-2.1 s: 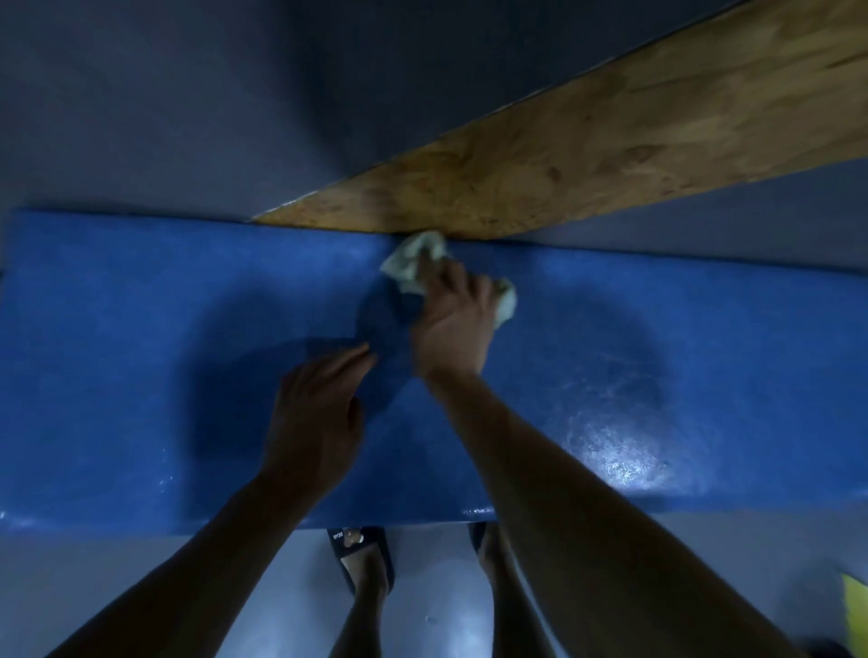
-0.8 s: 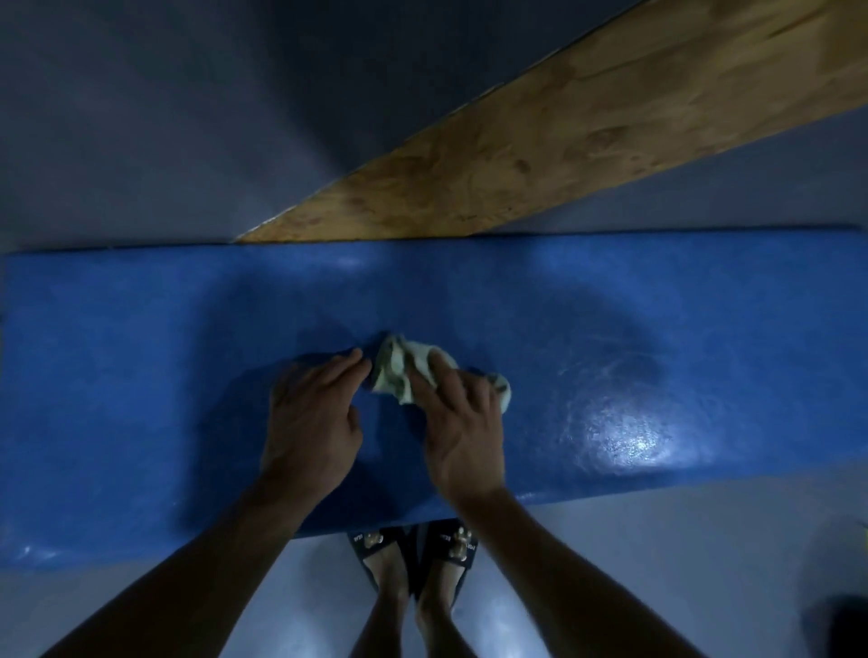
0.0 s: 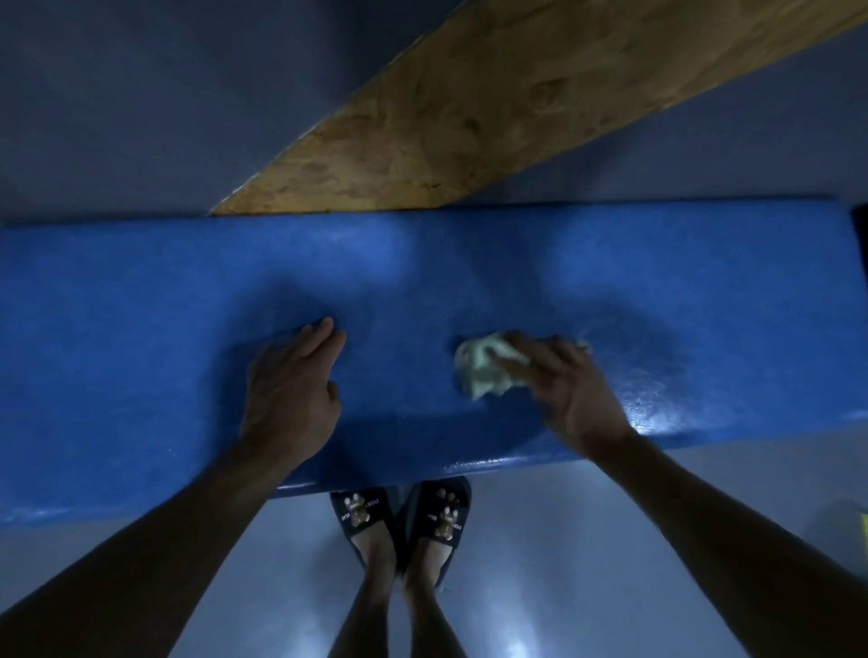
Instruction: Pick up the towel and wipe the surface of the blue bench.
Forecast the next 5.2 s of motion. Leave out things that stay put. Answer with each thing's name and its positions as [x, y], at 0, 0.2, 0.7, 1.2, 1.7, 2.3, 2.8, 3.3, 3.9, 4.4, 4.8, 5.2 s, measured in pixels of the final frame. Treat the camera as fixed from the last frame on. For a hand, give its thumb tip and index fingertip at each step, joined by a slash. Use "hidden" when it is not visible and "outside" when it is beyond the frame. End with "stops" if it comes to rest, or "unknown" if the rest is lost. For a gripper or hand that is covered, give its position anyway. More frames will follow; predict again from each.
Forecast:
light green towel: [494, 365] [528, 344] [556, 389] [531, 436] [455, 430] [473, 421] [494, 413] [287, 473] [236, 449] [311, 440] [268, 441] [181, 417]
left hand: [317, 390]/[333, 341] [325, 404]/[348, 355] [355, 468]/[380, 409] [354, 480]/[379, 427] [331, 488]/[360, 437] [231, 510]/[260, 455] [199, 524]/[223, 458] [153, 538]/[181, 470] [85, 538]/[111, 476] [71, 521]/[98, 458] [51, 506]/[85, 450] [65, 488]/[96, 432]
right hand: [533, 376]/[498, 351] [523, 411]/[525, 350] [595, 439]/[571, 386] [579, 481]/[543, 426] [452, 499]/[458, 436] [451, 480]/[472, 426] [499, 458]/[508, 428] [310, 505]/[303, 457] [229, 500]/[234, 464] [284, 486]/[304, 441] [283, 483]/[284, 438] [186, 473]/[185, 426]

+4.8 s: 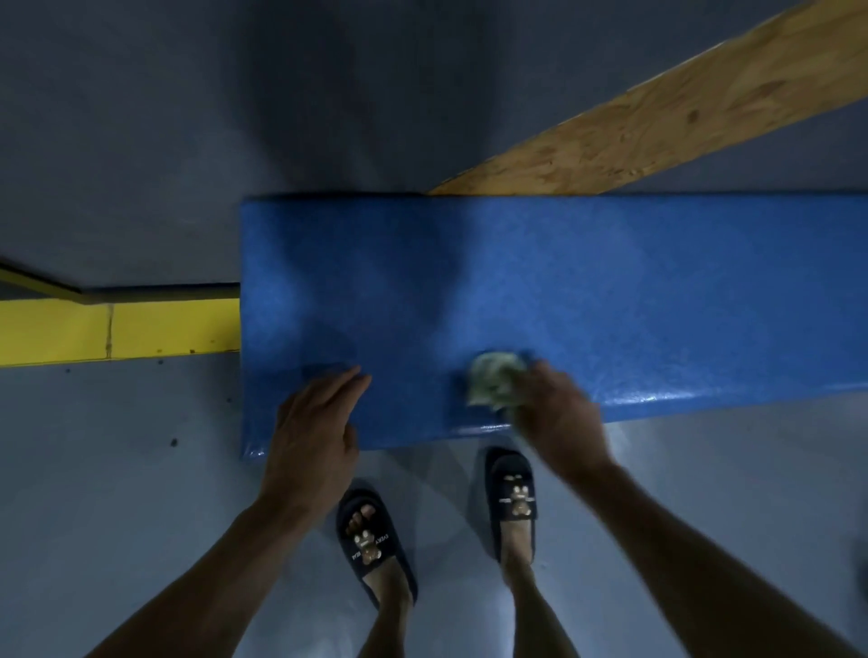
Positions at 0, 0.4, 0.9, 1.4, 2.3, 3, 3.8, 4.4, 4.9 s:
light green towel: [496, 380] [423, 359] [601, 298] [532, 284] [580, 219] [562, 209] [520, 207] [488, 218] [345, 223]
left hand: [337, 428]/[361, 381] [347, 413]/[368, 367] [385, 376]/[402, 333] [414, 339]/[418, 302] [405, 331]/[412, 299] [403, 329]/[409, 299] [393, 311]/[408, 284] [294, 295]/[317, 265] [248, 313]/[277, 284]
right hand: [518, 413]/[510, 377] [430, 406]/[428, 367] [606, 334]/[607, 306] [566, 301]/[544, 271] [577, 258]/[573, 232] [567, 237]/[560, 211] [507, 230]/[516, 214] [496, 237]/[497, 217] [347, 245]/[351, 226]

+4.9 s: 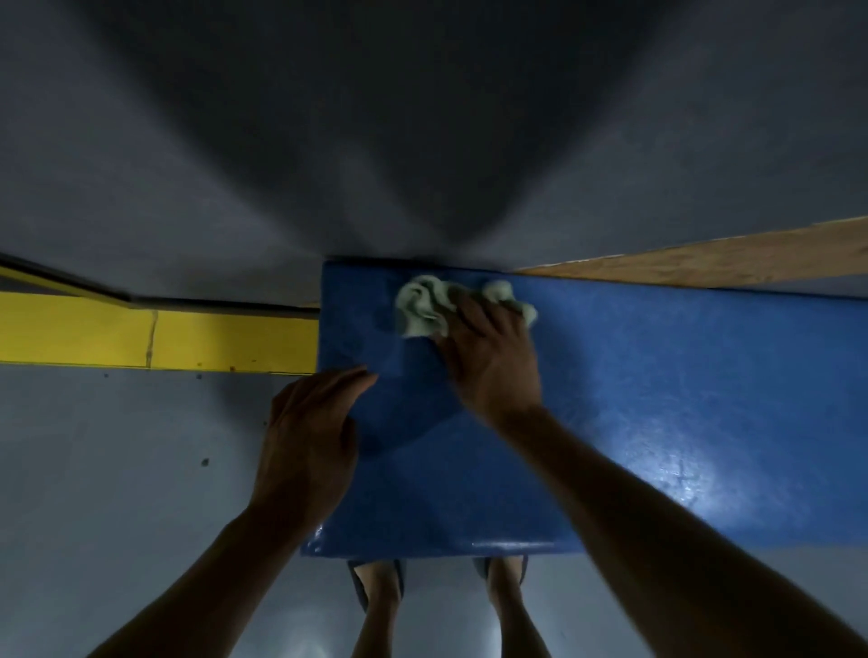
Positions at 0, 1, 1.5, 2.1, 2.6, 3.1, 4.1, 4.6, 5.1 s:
light green towel: [441, 307] [559, 364] [584, 383] [589, 420] [520, 473] [446, 508] [560, 540] [367, 544] [395, 502]
left hand: [338, 415]/[364, 375] [357, 431]/[380, 386] [359, 445]/[388, 400] [373, 483]/[401, 435] [390, 532]/[414, 479] [379, 578]/[407, 523] [312, 594]/[338, 536] [242, 596]/[265, 533] [201, 600]/[219, 535]
right hand: [443, 333]/[445, 307] [539, 394]/[552, 363] [587, 414]/[598, 374] [596, 449]/[594, 419] [550, 507]/[531, 472] [460, 556]/[453, 518] [573, 585]/[573, 529] [366, 575]/[374, 525] [390, 530]/[400, 496]

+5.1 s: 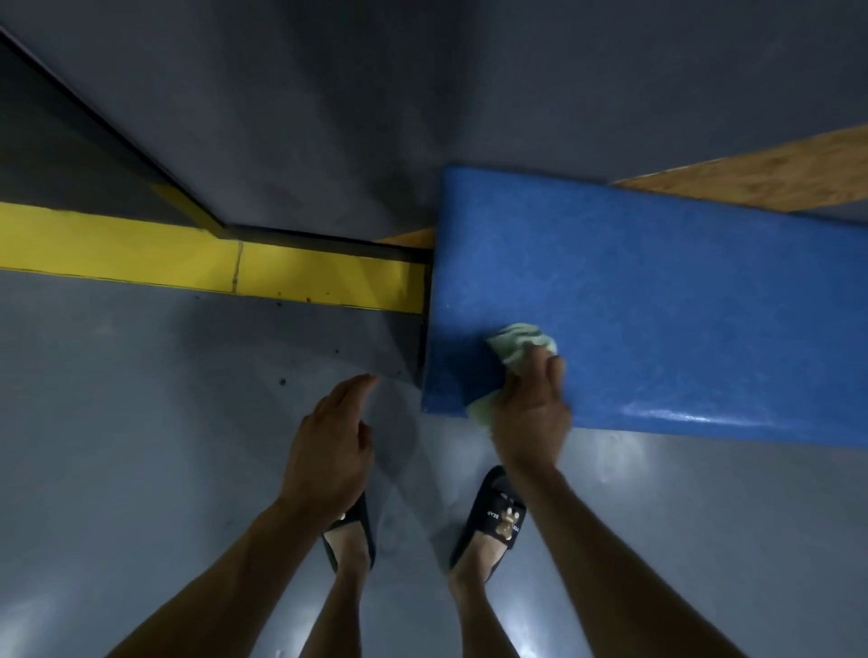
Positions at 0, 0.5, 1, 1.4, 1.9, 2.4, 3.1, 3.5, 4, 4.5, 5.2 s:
light green towel: [517, 360] [444, 350] [432, 378] [424, 365] [430, 251] [451, 338] [619, 197] [470, 206] [582, 191] [449, 179] [428, 191]
left hand: [357, 423]/[370, 374] [318, 419]/[336, 369] [309, 413]/[330, 367] [308, 406]/[335, 361] [358, 365]/[378, 324] [411, 316]/[424, 285] [434, 290]/[447, 254] [432, 290]/[444, 257] [431, 291]/[444, 257] [426, 289]/[441, 255] [381, 324]/[404, 309]
right hand: [515, 378]/[519, 358] [469, 361]/[451, 331] [446, 391]/[419, 373] [436, 385]/[407, 360] [458, 257]/[435, 236] [481, 333]/[458, 325] [630, 208]/[644, 205] [488, 223]/[487, 205] [588, 200]/[594, 192] [470, 197]/[463, 182] [452, 196]/[432, 180]

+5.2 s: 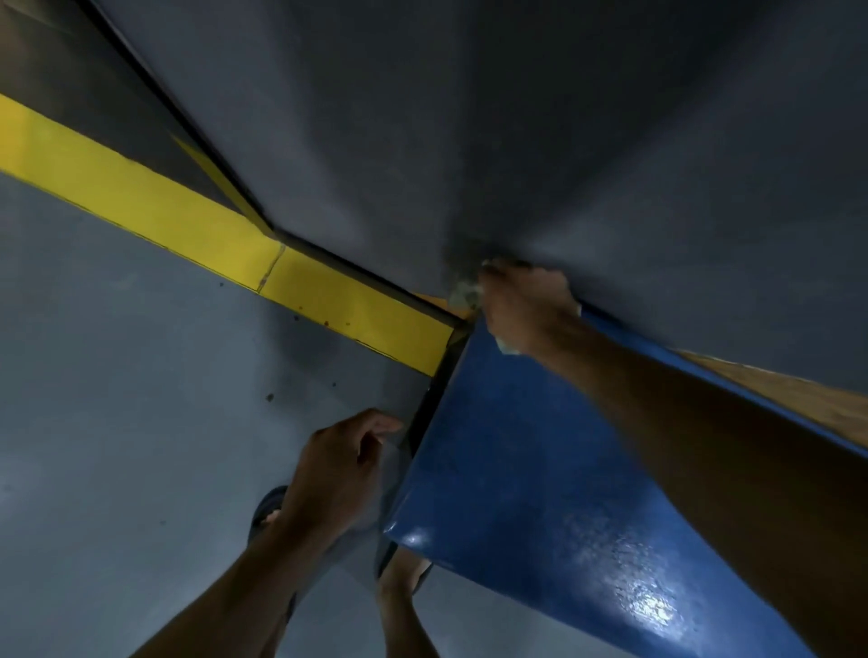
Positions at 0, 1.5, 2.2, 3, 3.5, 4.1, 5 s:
light green towel: [475, 296] [530, 478] [638, 625] outside outside outside outside
left hand: [371, 431]/[402, 421] [335, 548]/[378, 536] [461, 581]/[501, 584] outside outside outside outside
right hand: [498, 311]/[484, 285] [538, 501]/[563, 468] outside/[664, 636] outside outside outside outside

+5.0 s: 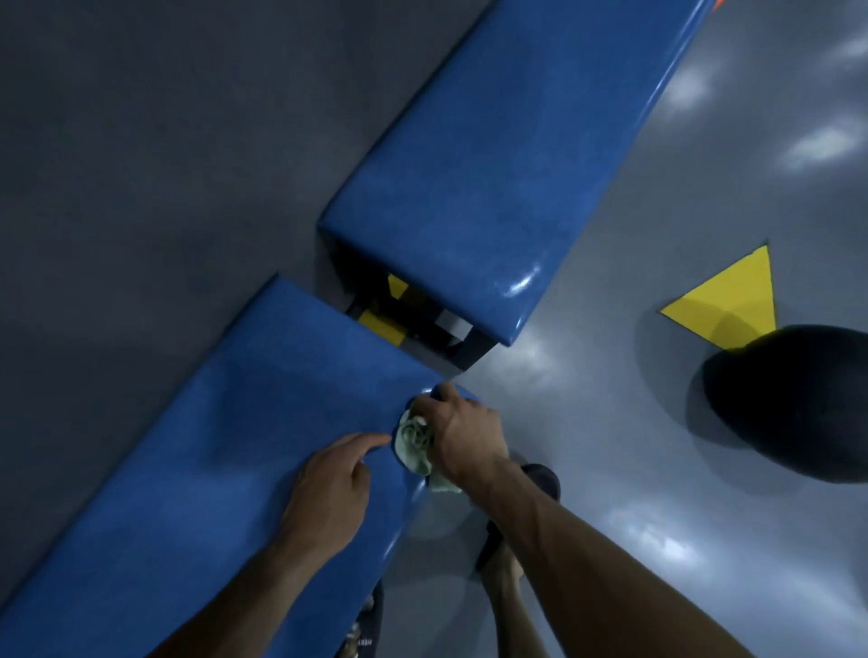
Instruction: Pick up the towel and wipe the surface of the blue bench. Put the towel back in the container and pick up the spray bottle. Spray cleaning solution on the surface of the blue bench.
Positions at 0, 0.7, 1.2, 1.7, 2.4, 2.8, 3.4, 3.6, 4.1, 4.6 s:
light green towel: [419, 442] outside outside outside outside outside outside outside outside hidden
left hand: [355, 457]/[387, 431] [825, 75]/[840, 61] outside outside outside outside outside outside outside outside
right hand: [430, 437]/[416, 401] outside outside outside outside outside outside outside outside outside

